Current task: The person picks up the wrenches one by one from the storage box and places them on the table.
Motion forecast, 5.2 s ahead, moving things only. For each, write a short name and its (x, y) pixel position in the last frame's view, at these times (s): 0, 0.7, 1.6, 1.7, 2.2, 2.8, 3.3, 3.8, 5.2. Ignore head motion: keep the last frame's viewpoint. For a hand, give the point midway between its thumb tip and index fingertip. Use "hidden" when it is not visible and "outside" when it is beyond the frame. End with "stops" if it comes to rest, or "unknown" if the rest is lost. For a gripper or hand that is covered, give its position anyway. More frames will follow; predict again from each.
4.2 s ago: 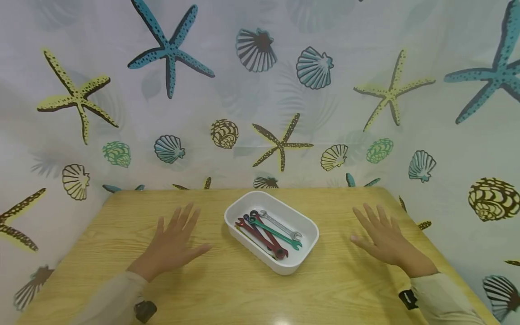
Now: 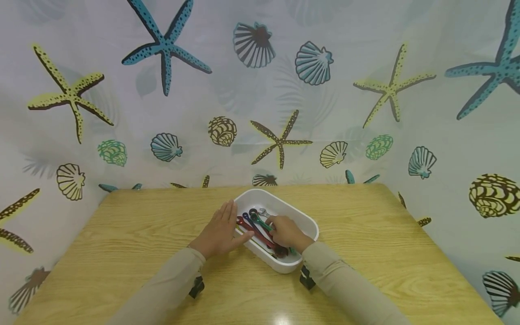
green combination wrench: (272, 234) (274, 234) (310, 208) (318, 210) (336, 226) (333, 235) stops
right hand: (269, 226) (269, 225) (305, 199) (313, 201) (331, 218) (329, 227) (329, 229) (331, 231) (330, 220)

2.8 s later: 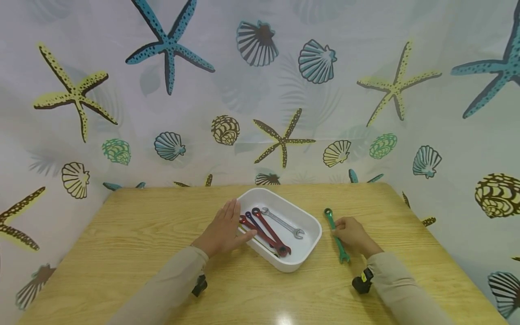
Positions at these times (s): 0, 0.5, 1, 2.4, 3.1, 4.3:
right hand: (332, 226) (332, 228) (334, 230) (333, 219) (314, 203) (275, 213)

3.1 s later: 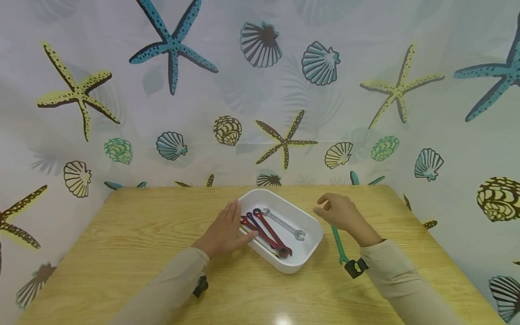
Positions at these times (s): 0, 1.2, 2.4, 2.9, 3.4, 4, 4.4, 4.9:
silver open-end wrench: (284, 223) (284, 223) (276, 223) (277, 223) (276, 225) (280, 226) (282, 222) (300, 211)
right hand: (315, 204) (277, 214) (283, 227) (281, 226) (278, 224) (280, 224) (280, 219) (296, 208)

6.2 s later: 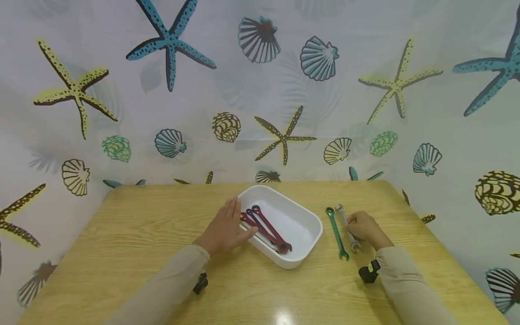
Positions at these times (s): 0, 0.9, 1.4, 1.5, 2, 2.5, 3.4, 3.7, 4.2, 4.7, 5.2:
right hand: (344, 223) (348, 226) (347, 229) (347, 230) (348, 229) (347, 229) (321, 206) (299, 206) (274, 216) (266, 228) (266, 231)

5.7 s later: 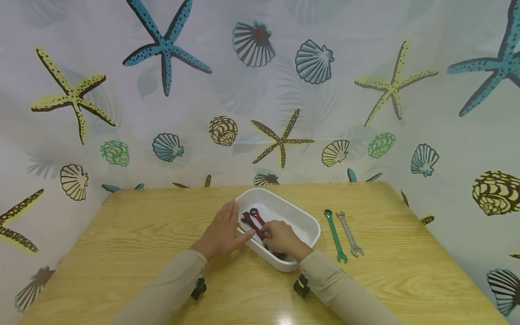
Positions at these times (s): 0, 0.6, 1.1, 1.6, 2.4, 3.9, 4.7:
large reddish-brown wrench: (263, 236) (264, 235) (266, 232) (267, 227) (316, 211) (363, 231) (363, 233)
right hand: (264, 234) (265, 234) (266, 231) (270, 226) (314, 210) (359, 228) (360, 230)

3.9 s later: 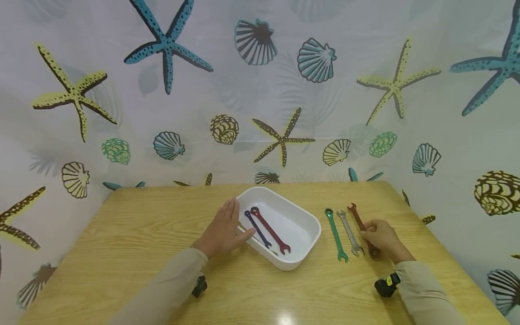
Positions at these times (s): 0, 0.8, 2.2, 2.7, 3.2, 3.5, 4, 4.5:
right hand: (360, 227) (360, 230) (360, 230) (339, 211) (298, 205) (282, 210) (272, 220) (272, 225)

